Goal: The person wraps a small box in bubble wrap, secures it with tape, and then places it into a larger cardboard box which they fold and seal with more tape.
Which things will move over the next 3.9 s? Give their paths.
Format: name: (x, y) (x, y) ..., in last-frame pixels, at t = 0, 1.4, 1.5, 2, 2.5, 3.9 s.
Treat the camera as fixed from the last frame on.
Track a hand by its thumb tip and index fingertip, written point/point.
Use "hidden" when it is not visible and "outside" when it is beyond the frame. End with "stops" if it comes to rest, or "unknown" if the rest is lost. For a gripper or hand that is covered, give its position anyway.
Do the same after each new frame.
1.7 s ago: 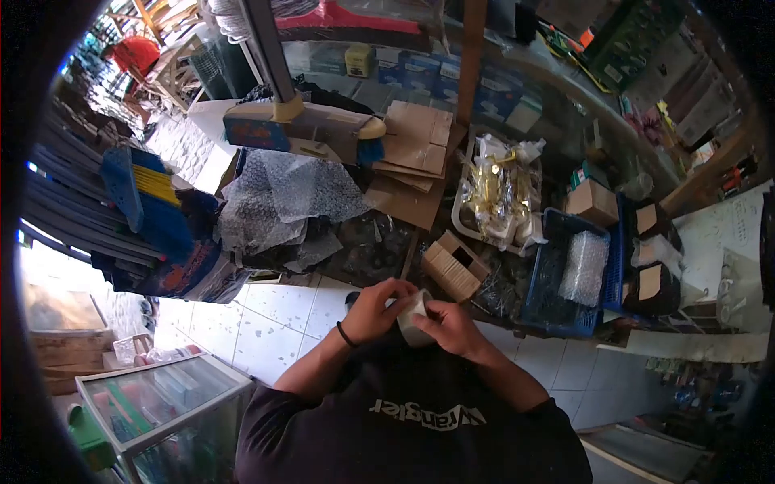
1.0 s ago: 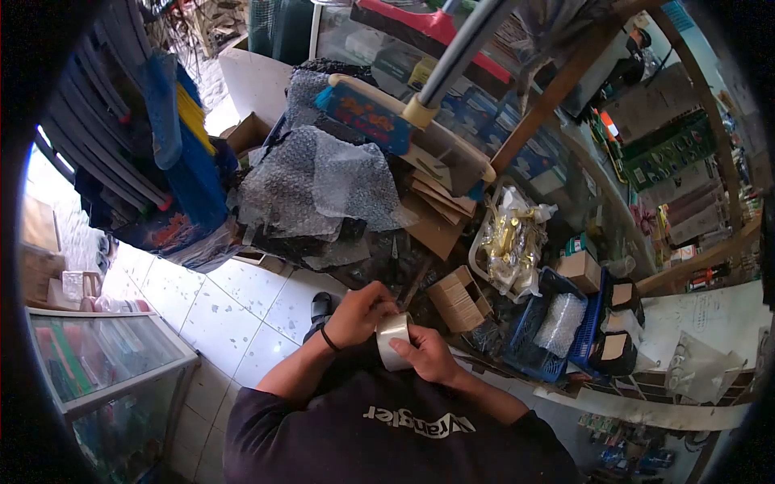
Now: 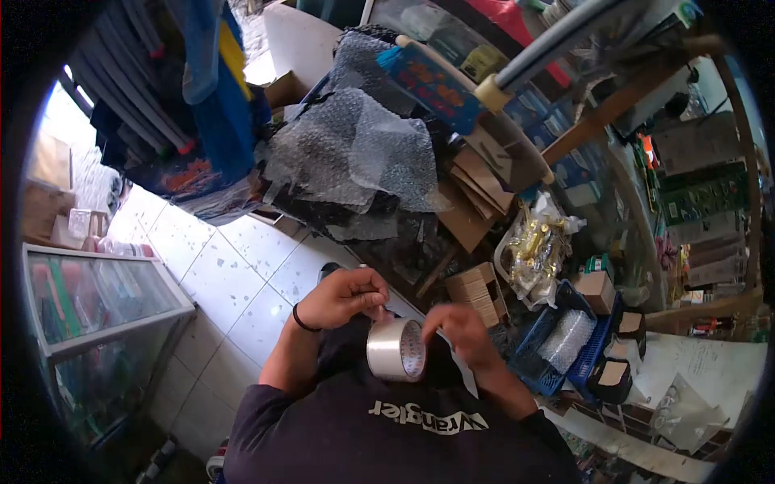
roll of clear packing tape: (396, 350) (515, 369) (516, 374) (506, 385) (506, 387) (508, 374)
black-handled scissors: hidden (557, 373) (552, 379) (538, 372) (537, 375) (529, 357)
left hand: (381, 297)/(384, 297) (538, 326)/(536, 326) (539, 332)/(538, 332) (531, 344)/(527, 343) (532, 348)/(528, 346) (533, 334)/(532, 334)
right hand: (434, 328)/(427, 329) (557, 394)/(545, 361) (555, 397)/(546, 364) (550, 391)/(533, 362) (546, 389)/(530, 361) (542, 378)/(526, 347)

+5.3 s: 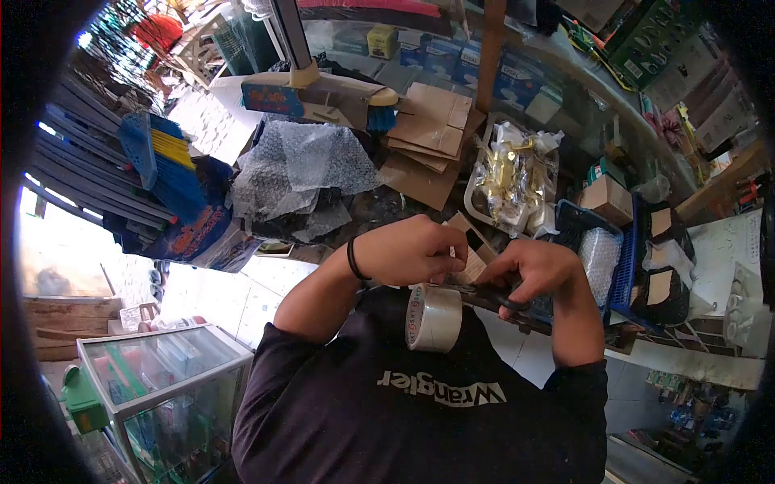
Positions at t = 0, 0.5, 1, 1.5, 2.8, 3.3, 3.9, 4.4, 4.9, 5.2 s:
roll of clear packing tape: (434, 318) (436, 322) (435, 322) (405, 314) (317, 257) (384, 228) (394, 227) stops
small brown cardboard box with flaps: (473, 248) (473, 248) (473, 248) (473, 248) (473, 248) (473, 248) (473, 248) (465, 251) stops
black-handled scissors: (494, 296) (495, 300) (501, 300) (498, 266) hidden hidden hidden hidden hidden hidden
strip of clear tape: hidden hidden hidden hidden hidden (289, 228) (391, 264) (542, 319) (543, 311) (552, 314)
left hand: (457, 264)/(456, 266) (464, 269)/(467, 270) (459, 246)/(460, 264) (384, 251)/(404, 265) (277, 209)/(303, 203) (303, 249)/(274, 201) (396, 277)/(395, 225) (470, 262)/(482, 240) (460, 262)/(475, 244) (463, 266)/(469, 264)
right hand: (505, 317)/(480, 284) (509, 312)/(483, 287) (523, 316)/(496, 289) (491, 283)/(476, 261) (328, 274)/(333, 270) (369, 244)/(380, 236) (410, 267)/(405, 268) (550, 319)/(543, 316) (552, 312)/(545, 307) (564, 315)/(557, 311)

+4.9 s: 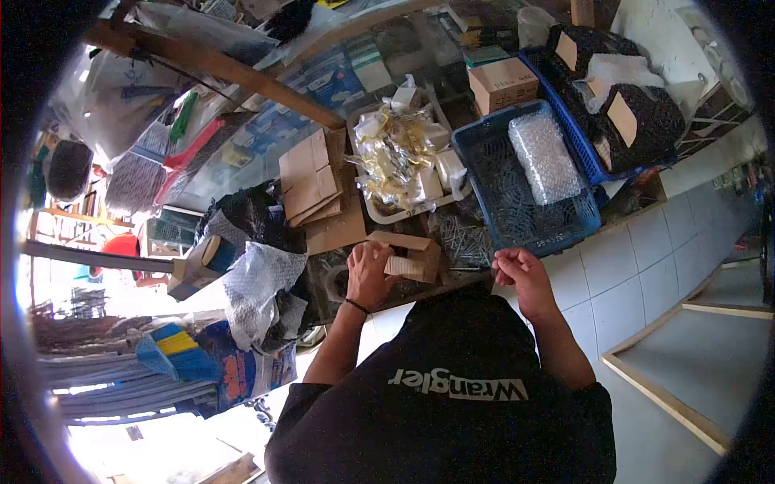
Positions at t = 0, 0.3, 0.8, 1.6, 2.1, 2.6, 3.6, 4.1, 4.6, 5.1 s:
small brown cardboard box with flaps: (406, 258) (406, 259) (408, 246) (421, 245) stops
strip of clear tape: (495, 263) (508, 259) (445, 237) (436, 248) (424, 235) (420, 239) (433, 234) (424, 239) stops
left hand: (393, 275)/(391, 253) (393, 280)/(395, 275) (396, 262)/(377, 233) (402, 262)/(392, 240) (402, 265)/(391, 244) (407, 271)/(392, 247) (404, 270)/(392, 241) stops
right hand: (503, 258)/(498, 256) (519, 250)/(515, 250) (454, 237)/(452, 229) (442, 244)/(440, 240) (430, 226)/(430, 223) (429, 230)/(430, 225) (439, 229)/(441, 228) (430, 233)/(435, 233) stops

